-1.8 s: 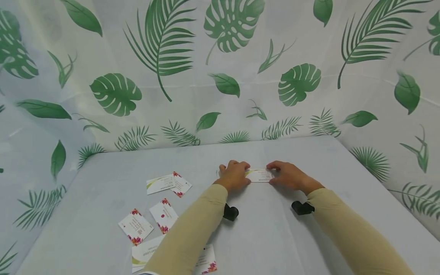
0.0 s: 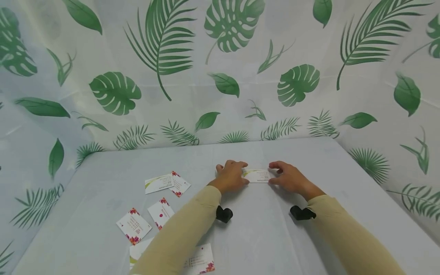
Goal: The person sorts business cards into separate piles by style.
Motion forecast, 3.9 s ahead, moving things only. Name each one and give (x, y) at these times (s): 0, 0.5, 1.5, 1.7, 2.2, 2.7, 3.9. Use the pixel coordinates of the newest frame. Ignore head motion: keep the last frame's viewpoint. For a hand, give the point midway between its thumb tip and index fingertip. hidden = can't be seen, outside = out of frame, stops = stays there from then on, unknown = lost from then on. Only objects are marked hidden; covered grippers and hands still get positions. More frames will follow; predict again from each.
white business card with yellow-green swoosh: (159, 183) (159, 183) (160, 182) (162, 182) (179, 184) (214, 181) (256, 176)
left hand: (255, 173) (221, 177) (163, 180) (166, 181) (184, 182) (214, 181) (256, 174)
right hand: (275, 172) (250, 175) (188, 184) (186, 183) (196, 181) (230, 179) (273, 175)

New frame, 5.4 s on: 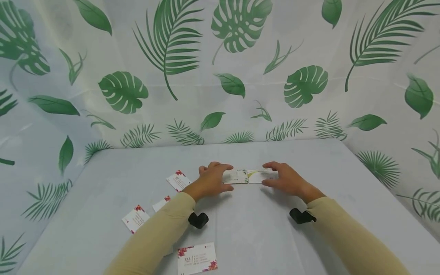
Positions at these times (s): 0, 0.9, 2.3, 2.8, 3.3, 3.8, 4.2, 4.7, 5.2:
white business card with yellow-green swoosh: (151, 249) (151, 249) (187, 222) (231, 195) (259, 178) (263, 176) (263, 177) stops
left hand: (241, 178) (172, 229) (184, 224) (228, 194) (256, 177) (261, 175) (260, 174) (260, 175) (241, 186)
right hand: (269, 174) (204, 214) (207, 218) (249, 193) (275, 177) (279, 174) (278, 175) (276, 174) (256, 181)

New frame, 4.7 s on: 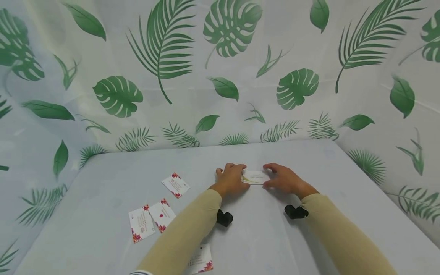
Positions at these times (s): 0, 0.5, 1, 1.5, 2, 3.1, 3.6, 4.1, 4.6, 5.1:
business card with red flowers: (176, 185) (176, 185) (176, 185) (181, 189) (183, 190) (199, 179) stops
business card with red flowers: (200, 260) (200, 260) (200, 260) (200, 260) (200, 260) (200, 260) (200, 260) (200, 260) (192, 257) (193, 254)
left hand: (255, 176) (235, 187) (185, 187) (184, 194) (184, 186) (200, 178) (198, 177) (196, 200) (192, 253) (191, 256)
right hand: (270, 175) (249, 181) (199, 198) (196, 196) (202, 189) (217, 178) (214, 179) (211, 205) (208, 247) (209, 252)

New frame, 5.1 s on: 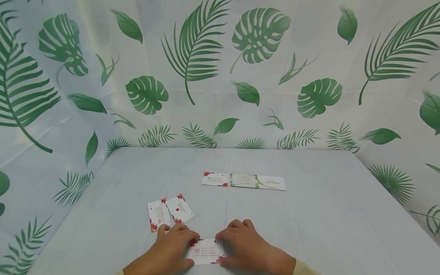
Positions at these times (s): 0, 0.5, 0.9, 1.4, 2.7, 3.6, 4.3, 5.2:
business card with red flowers: (206, 251) (207, 245) (211, 219) (216, 187) (214, 179) (215, 179) (215, 179) hidden
business card with red flowers and red dot: (179, 209) (179, 209) (179, 209) (179, 209) (179, 209) (183, 212) (192, 213) (214, 180)
left hand: (206, 252) (207, 244) (210, 218) (216, 185) (212, 178) (189, 209) (192, 212) (213, 178)
right hand: (224, 250) (226, 245) (230, 218) (232, 188) (228, 181) (202, 223) (211, 214) (229, 180)

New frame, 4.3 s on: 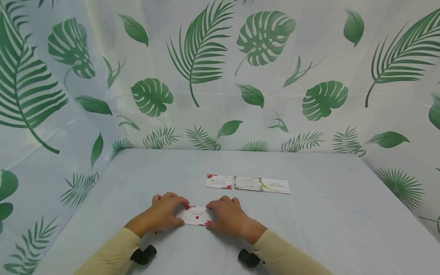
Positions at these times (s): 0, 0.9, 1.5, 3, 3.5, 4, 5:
business card with red flowers and red dot: (197, 215) (218, 182) (218, 181) (219, 182) (219, 182) (219, 182) hidden
business card with red flowers: hidden hidden hidden (172, 215) (195, 219) (195, 217) (219, 178)
left hand: (195, 214) (217, 180) (216, 181) (179, 209) (188, 216) (191, 215) (217, 181)
right hand: (214, 216) (233, 182) (233, 182) (189, 228) (212, 216) (214, 215) (236, 182)

